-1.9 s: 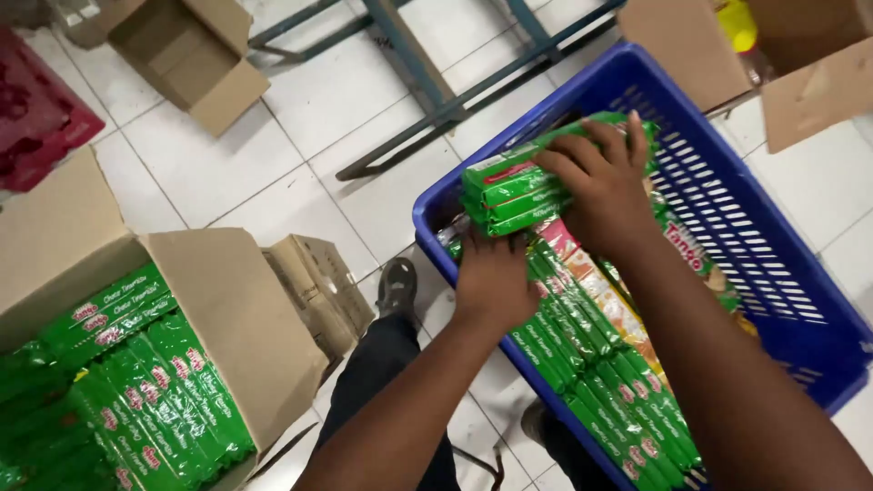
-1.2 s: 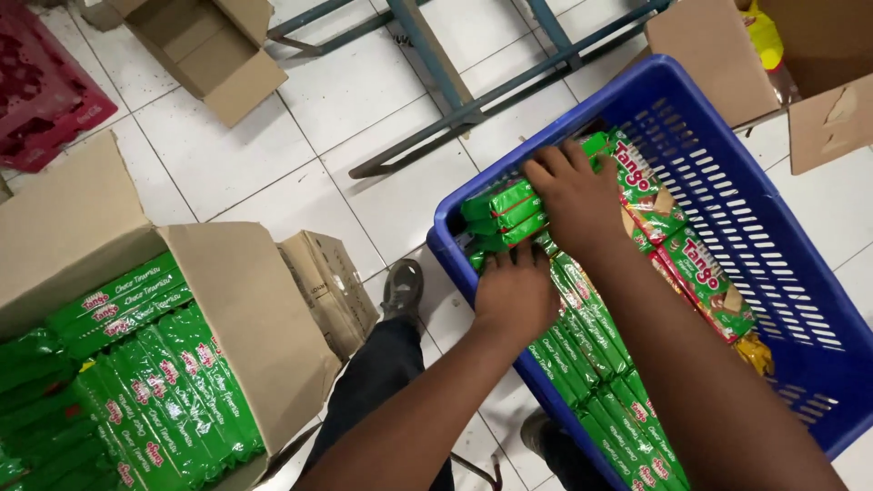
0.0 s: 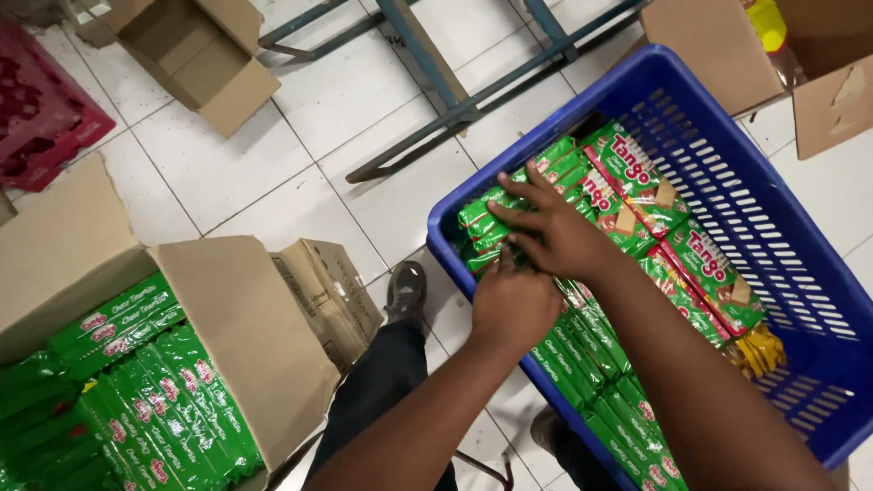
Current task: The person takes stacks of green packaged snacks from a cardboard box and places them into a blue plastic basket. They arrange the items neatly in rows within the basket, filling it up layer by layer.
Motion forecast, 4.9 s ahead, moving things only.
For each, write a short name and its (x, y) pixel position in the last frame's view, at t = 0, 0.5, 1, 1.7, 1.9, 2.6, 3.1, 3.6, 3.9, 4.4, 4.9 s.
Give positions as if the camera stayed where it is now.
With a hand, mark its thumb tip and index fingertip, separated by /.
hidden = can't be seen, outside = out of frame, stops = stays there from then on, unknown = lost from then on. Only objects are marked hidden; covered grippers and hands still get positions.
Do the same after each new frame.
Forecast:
left hand: (549, 283)/(541, 281) (546, 282)/(540, 281) (499, 252)/(502, 228) (482, 241)/(506, 217) (480, 241)/(511, 222) (491, 240)/(492, 233) (578, 382)/(554, 345) (521, 483)/(536, 453) outside outside outside
right hand: (511, 238)/(490, 213) (523, 205)/(500, 194) (537, 191)/(534, 160) (547, 178)/(549, 154) (552, 176)/(546, 158) (564, 244)/(592, 200) (587, 392)/(601, 345) outside/(642, 469) (597, 480)/(661, 447) outside outside

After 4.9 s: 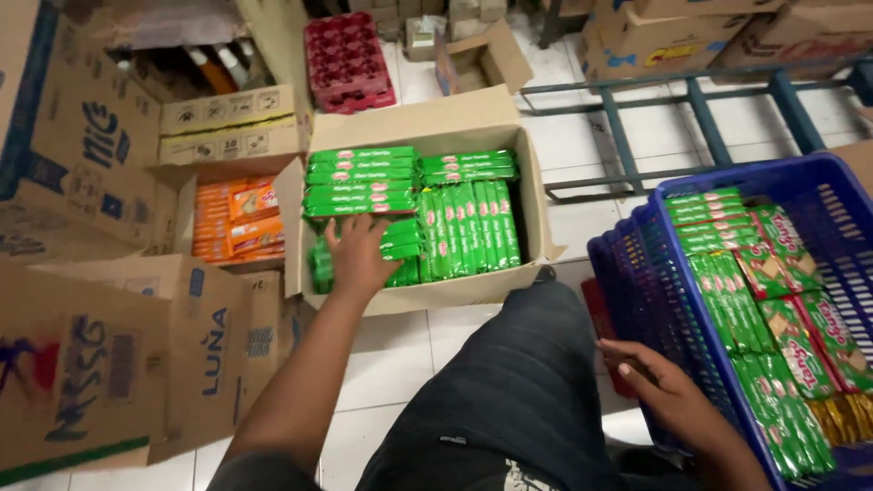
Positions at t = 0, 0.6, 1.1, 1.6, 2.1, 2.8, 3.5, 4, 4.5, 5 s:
stack of green Tango wafer packs: (368, 243) (622, 357) (690, 438) outside (842, 389) (810, 396) (818, 396) stops
left hand: (401, 264)/(387, 222) (630, 316)/(613, 295) (719, 414)/(696, 389) (766, 399)/(779, 372) (762, 399)/(767, 377) (760, 401)/(778, 373) (762, 400)/(772, 375) (758, 400)/(771, 375) (678, 375)/(692, 361) (447, 263)/(449, 261)
right hand: (621, 369)/(602, 344) (661, 375)/(665, 326) (700, 432)/(712, 406) outside (812, 390)/(858, 368) (797, 375)/(812, 373) (796, 376)/(829, 369) (764, 390)/(795, 382) (721, 439)/(735, 425) (622, 346)/(608, 328)

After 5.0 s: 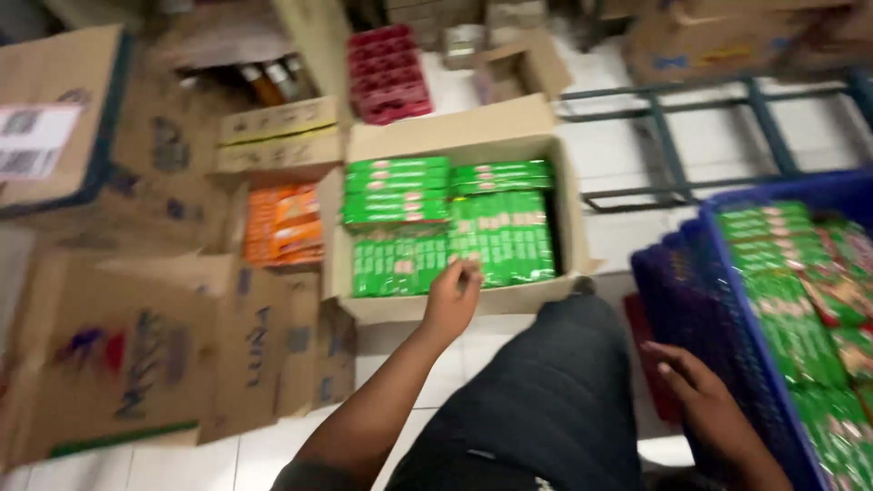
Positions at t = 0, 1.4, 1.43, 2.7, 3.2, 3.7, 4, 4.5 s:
stack of green Tango wafer packs: (396, 207) (520, 250) (536, 261) outside (860, 296) (838, 296) (852, 297) (847, 299)
left hand: (478, 274)/(479, 272) (521, 252)/(503, 222) (531, 254)/(518, 230) (796, 317)/(806, 303) (786, 315)/(790, 301) (786, 312)/(792, 294) (782, 314)/(788, 295) (789, 311)/(793, 297)
right hand: (660, 367)/(645, 348) (611, 340)/(606, 307) (616, 341)/(614, 303) outside (832, 315)/(853, 281) (817, 304)/(821, 274) (821, 305)/(829, 276) (826, 309)/(840, 281)

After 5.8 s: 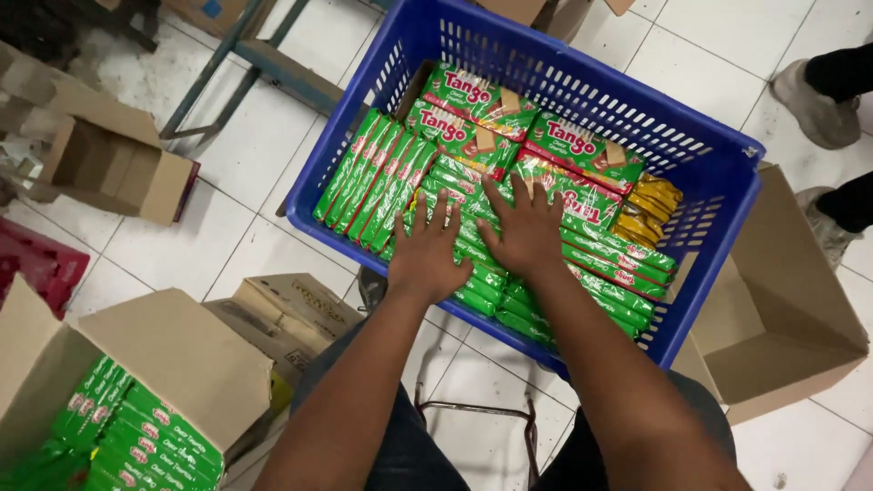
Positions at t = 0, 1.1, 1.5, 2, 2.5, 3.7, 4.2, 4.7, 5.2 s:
stack of green Tango wafer packs: hidden hidden outside outside outside outside (660, 291) (657, 157) (629, 168)
left hand: (469, 262)/(457, 208) (456, 259)/(457, 228) (425, 440)/(437, 404) outside outside outside/(478, 476) (596, 336)/(590, 300) (626, 272)/(623, 228) (620, 273)/(623, 227)
right hand: (479, 221)/(485, 180) (537, 319)/(545, 281) (560, 385)/(562, 352) (380, 488)/(359, 470) outside outside/(488, 478) (641, 332)/(706, 293) (655, 217)/(678, 159) (648, 217)/(681, 160)

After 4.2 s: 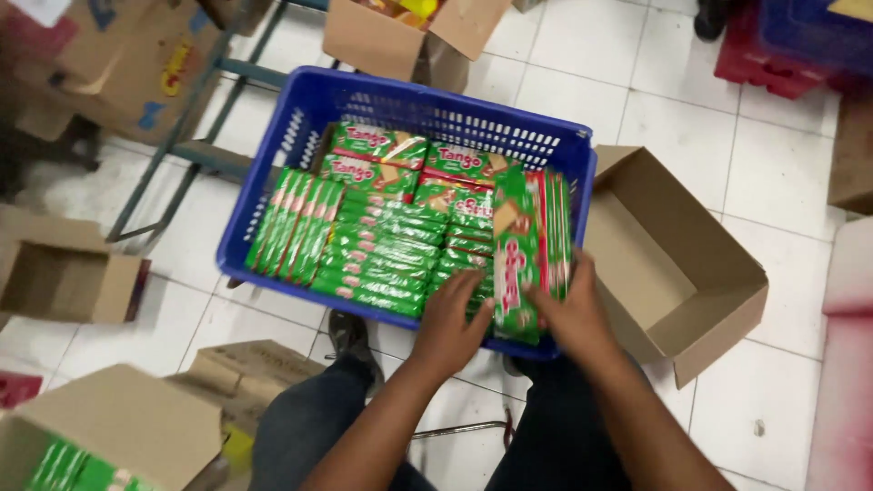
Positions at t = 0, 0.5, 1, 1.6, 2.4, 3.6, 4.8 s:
stack of green Tango wafer packs: (532, 254) (517, 156) (505, 170) (503, 199) (507, 204) stops
left hand: (492, 302)/(485, 276) (521, 252)/(512, 219) (519, 255)/(512, 219) (521, 257)/(507, 212) (512, 249)/(515, 218) (320, 467)/(325, 434) outside
right hand: (520, 287)/(569, 248) (529, 203)/(531, 155) (529, 206)/(539, 157) (531, 234)/(523, 193) (514, 245)/(534, 207) (471, 361)/(457, 344) outside

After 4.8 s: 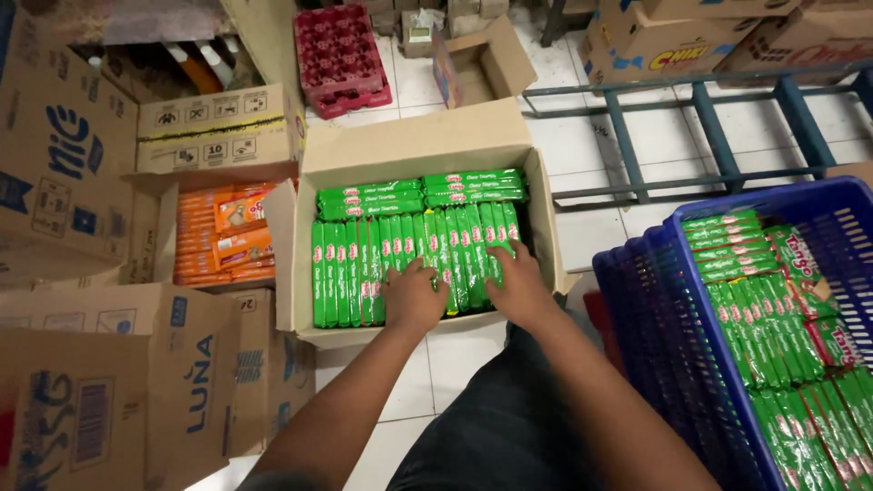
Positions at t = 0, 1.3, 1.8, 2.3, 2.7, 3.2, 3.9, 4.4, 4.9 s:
stack of green Tango wafer packs: (505, 245) (512, 236) (562, 329) (711, 480) (840, 456) outside (828, 299) outside outside
left hand: (438, 282)/(435, 278) (437, 274)/(434, 280) (443, 272)/(450, 271) (697, 405)/(706, 381) (788, 377)/(800, 357) (774, 337)/(777, 301) stops
right hand: (490, 281)/(488, 252) (497, 267)/(516, 243) (605, 348)/(605, 317) outside/(697, 455) (829, 478)/(858, 465) (852, 299)/outside (812, 328)/(835, 303) outside (870, 432)/outside

